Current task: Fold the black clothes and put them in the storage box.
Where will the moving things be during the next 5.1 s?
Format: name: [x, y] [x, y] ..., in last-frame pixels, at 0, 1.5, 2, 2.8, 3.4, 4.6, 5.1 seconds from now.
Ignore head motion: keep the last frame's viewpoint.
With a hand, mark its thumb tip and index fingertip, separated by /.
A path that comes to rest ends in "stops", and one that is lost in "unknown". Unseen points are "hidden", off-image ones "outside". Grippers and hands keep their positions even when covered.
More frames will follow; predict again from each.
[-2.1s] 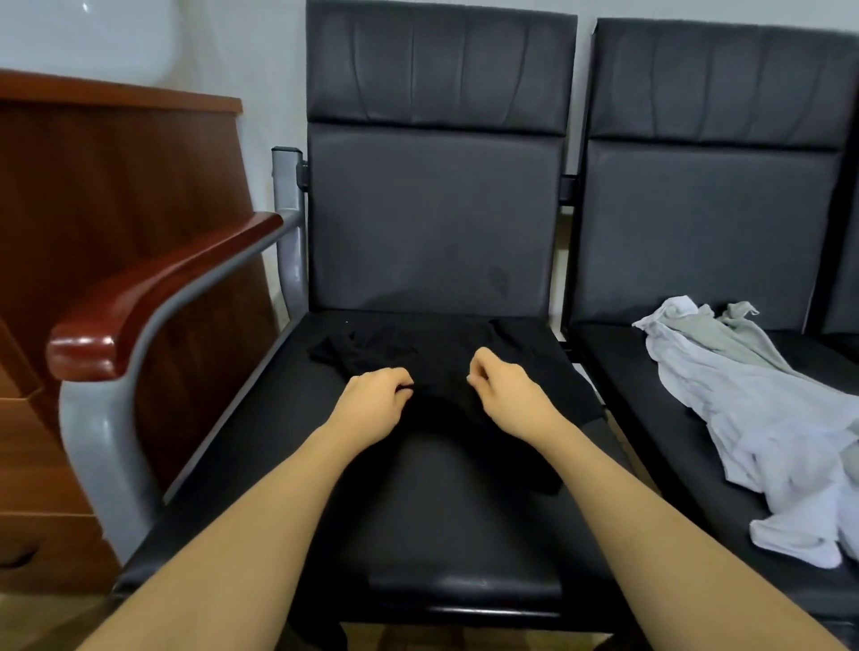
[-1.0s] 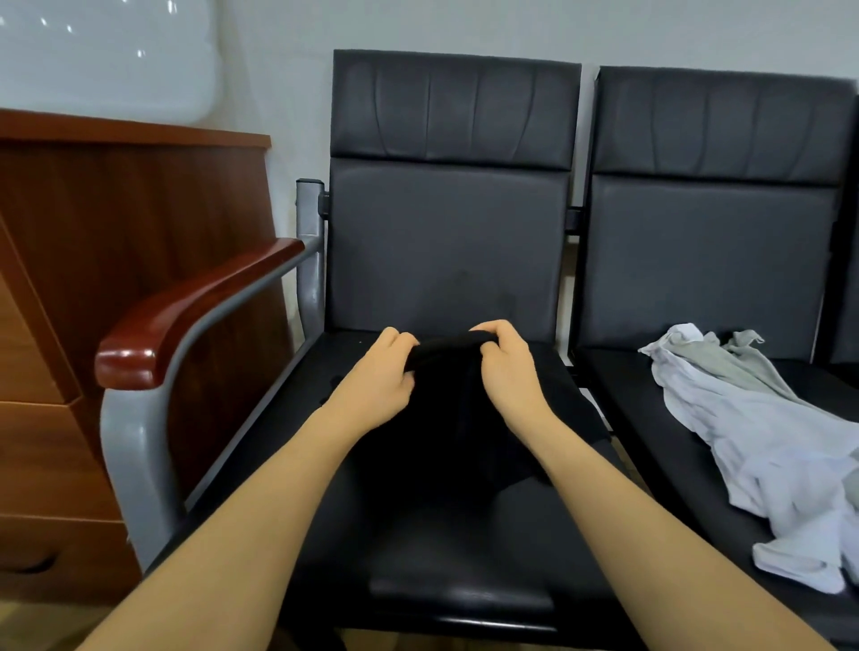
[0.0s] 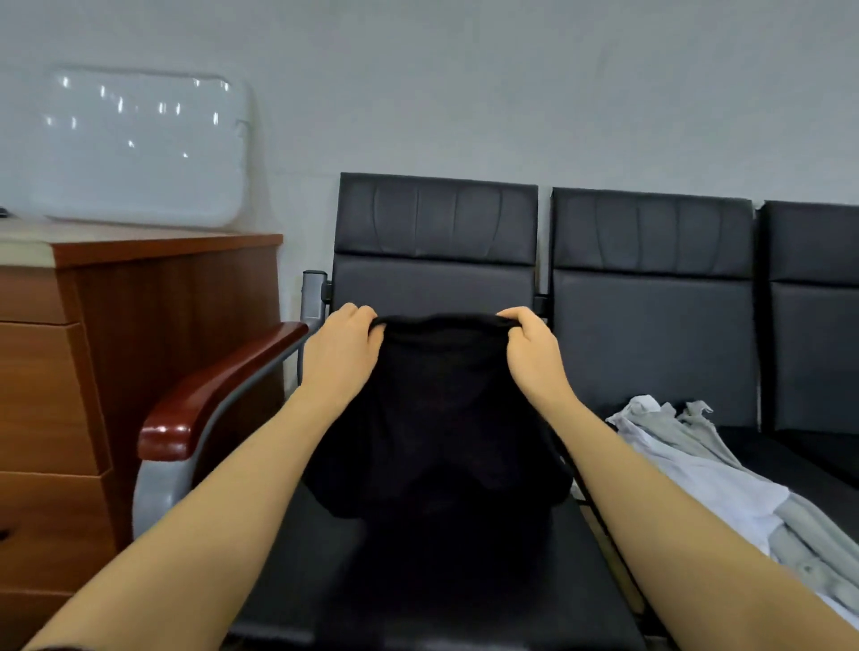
black garment: [436, 416] [426, 423] [424, 443] [420, 418] [429, 427] [446, 422] [422, 503]
left hand: [377, 316]/[370, 318] [350, 316]/[368, 303] [398, 348]/[395, 339] [393, 296]/[383, 303] [340, 319]/[333, 300] [296, 207]/[293, 223] [320, 370]/[337, 366]
right hand: [518, 333]/[494, 317] [479, 328]/[481, 327] [473, 349]/[447, 324] [497, 320]/[476, 316] [531, 306]/[535, 301] [609, 193]/[612, 210] [530, 356]/[537, 352]

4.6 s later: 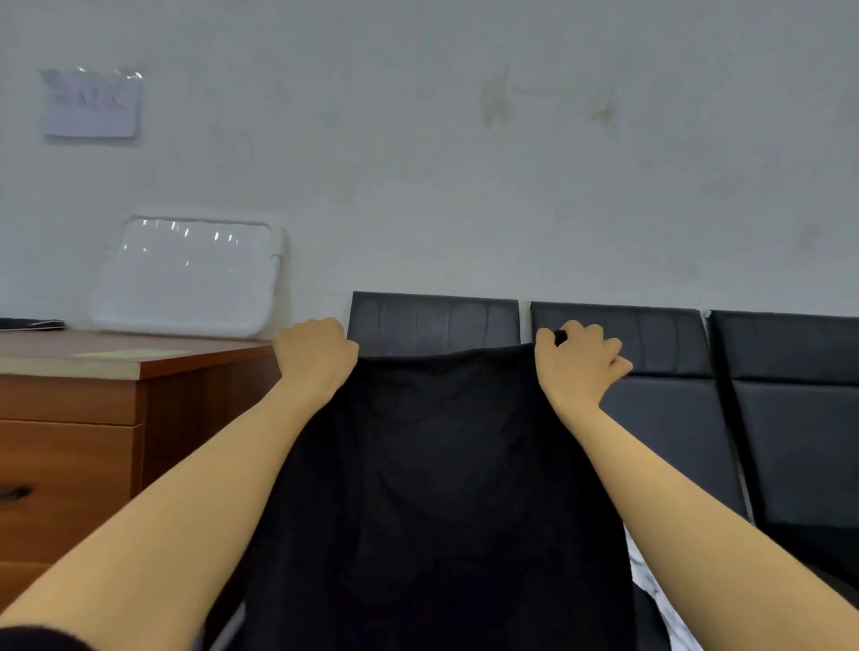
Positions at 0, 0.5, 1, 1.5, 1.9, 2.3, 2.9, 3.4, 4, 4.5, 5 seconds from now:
black garment: [440, 510] [421, 600] [425, 614] [425, 566] [428, 580] [427, 611] [412, 597] [409, 590] [410, 592] [434, 600] [464, 605]
left hand: [330, 341]/[327, 353] [332, 469]/[347, 465] [354, 495]/[354, 497] [356, 458]/[367, 448] [340, 483]/[362, 482] [327, 539]/[351, 544] [374, 601]/[367, 576] [337, 573]/[330, 560] [310, 556]/[320, 529] [390, 533]/[392, 525] [431, 580]/[433, 571]
right hand: [551, 331]/[557, 340] [514, 454]/[521, 451] [496, 485]/[504, 485] [496, 458]/[497, 456] [508, 488]/[499, 485] [526, 541]/[513, 551] [454, 600]/[460, 578] [439, 567]/[443, 561] [395, 575]/[401, 548] [480, 553]/[476, 543] [528, 576]/[533, 567]

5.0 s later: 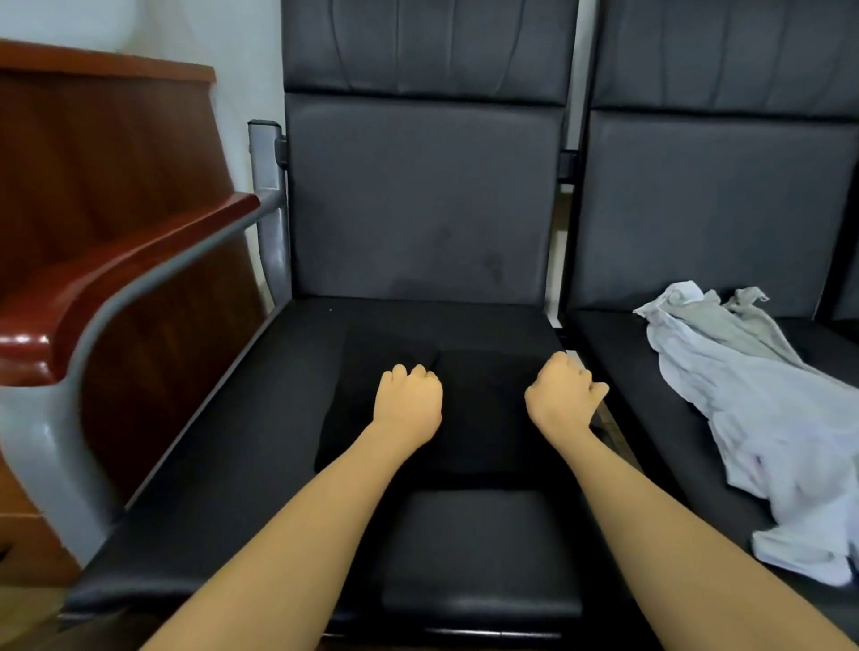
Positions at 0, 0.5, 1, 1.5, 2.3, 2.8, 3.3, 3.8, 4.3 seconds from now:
black garment: [463, 416] [462, 418] [457, 418] [454, 415] [496, 421] [495, 417] [472, 416] [458, 422] [412, 451]
left hand: [422, 392]/[424, 380] [420, 390]/[426, 379] [419, 391]/[427, 372] [415, 391]/[423, 366] [569, 372]/[569, 361] [481, 389]/[467, 362] [424, 374]/[411, 353] [386, 392]/[391, 358] [318, 425]/[326, 352]
right hand: [546, 386]/[554, 375] [535, 378]/[544, 370] [512, 359]/[500, 336] [488, 371]/[502, 347] [586, 356]/[573, 345] [532, 378]/[536, 374] [528, 379]/[549, 371] [507, 390]/[524, 375] [456, 378]/[473, 361]

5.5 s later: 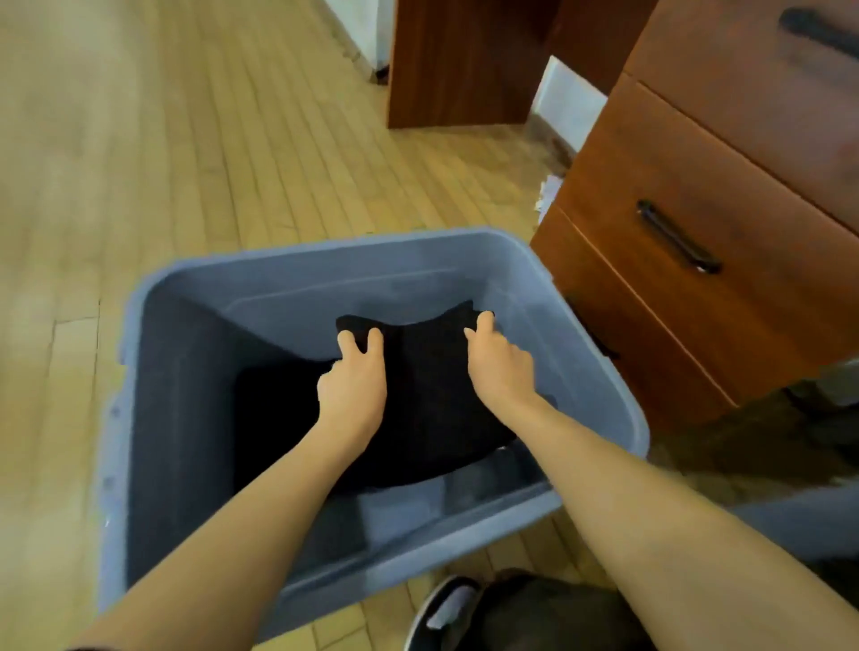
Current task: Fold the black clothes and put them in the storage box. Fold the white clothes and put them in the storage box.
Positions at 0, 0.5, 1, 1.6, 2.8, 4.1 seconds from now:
black garment: [427, 396] [330, 405] [315, 415] [306, 422] [293, 431] hidden
left hand: [354, 379]/[362, 327] [298, 417]/[288, 363] [289, 446]/[272, 395] [271, 435]/[262, 392] [443, 341]/[442, 334] unknown
right hand: [468, 321]/[485, 307] [370, 371]/[376, 346] [365, 405]/[360, 365] [365, 441]/[350, 392] [509, 353]/[500, 350] unknown

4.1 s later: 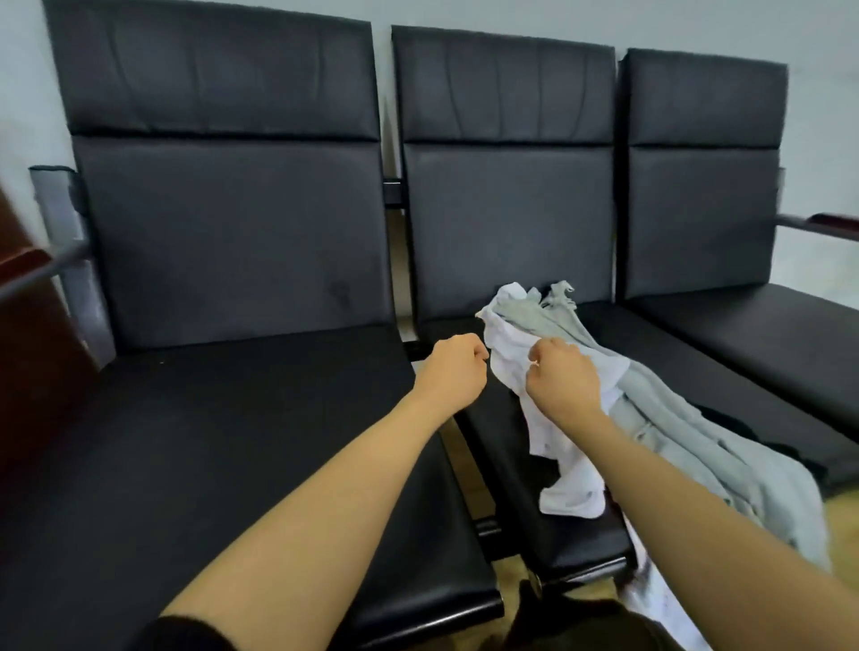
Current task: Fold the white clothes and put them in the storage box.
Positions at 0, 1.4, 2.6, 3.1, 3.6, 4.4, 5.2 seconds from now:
white tank top: [561, 427] [482, 401] [305, 390] [293, 385] [261, 389] [259, 406] [245, 410]
left hand: [476, 354]/[488, 357] [392, 278]/[398, 265] [226, 426]/[230, 426] [191, 370]/[214, 360] [181, 362]/[202, 345] [214, 374]/[216, 383] [181, 348]/[169, 376]
right hand: [544, 365]/[537, 361] [427, 307]/[438, 308] [300, 400]/[311, 388] [278, 430]/[279, 409] [306, 346]/[287, 340] [301, 338]/[277, 341] [280, 375]/[269, 365]

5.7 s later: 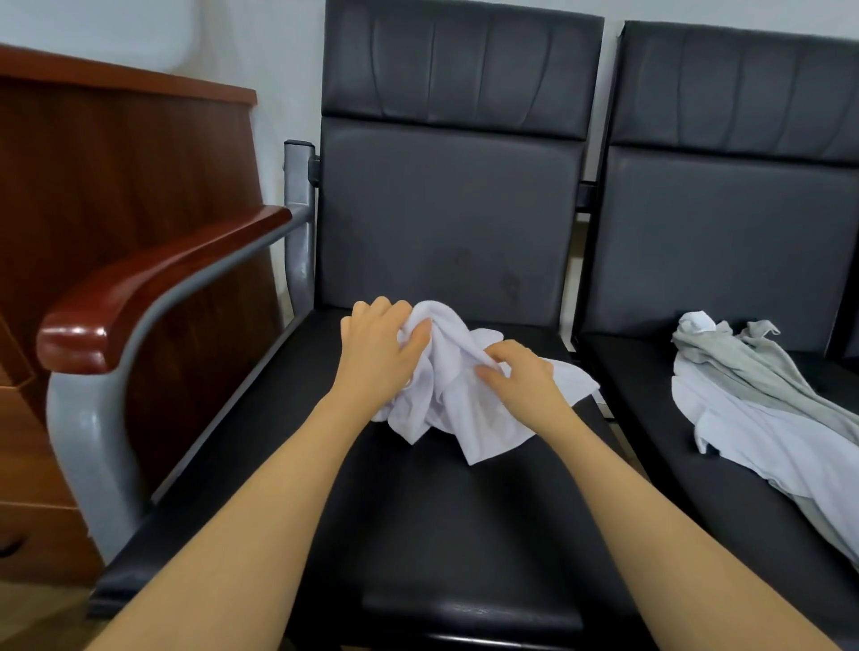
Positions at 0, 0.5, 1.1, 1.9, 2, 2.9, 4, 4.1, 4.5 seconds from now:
white tank top: [459, 383] [461, 385] [439, 385] [487, 292] [487, 291] [464, 310] [457, 266] [459, 267] [428, 388]
left hand: [418, 311]/[402, 328] [402, 357]/[420, 338] [390, 353]/[386, 361] [373, 204]/[395, 229] [374, 192]/[389, 207] [255, 79]/[267, 76] outside outside [247, 137]/[249, 138]
right hand: [482, 360]/[477, 366] [474, 337]/[473, 316] [440, 321]/[427, 329] [563, 112]/[554, 127] [580, 108]/[572, 124] [626, 113]/[625, 82] outside outside [633, 112]/[649, 162]

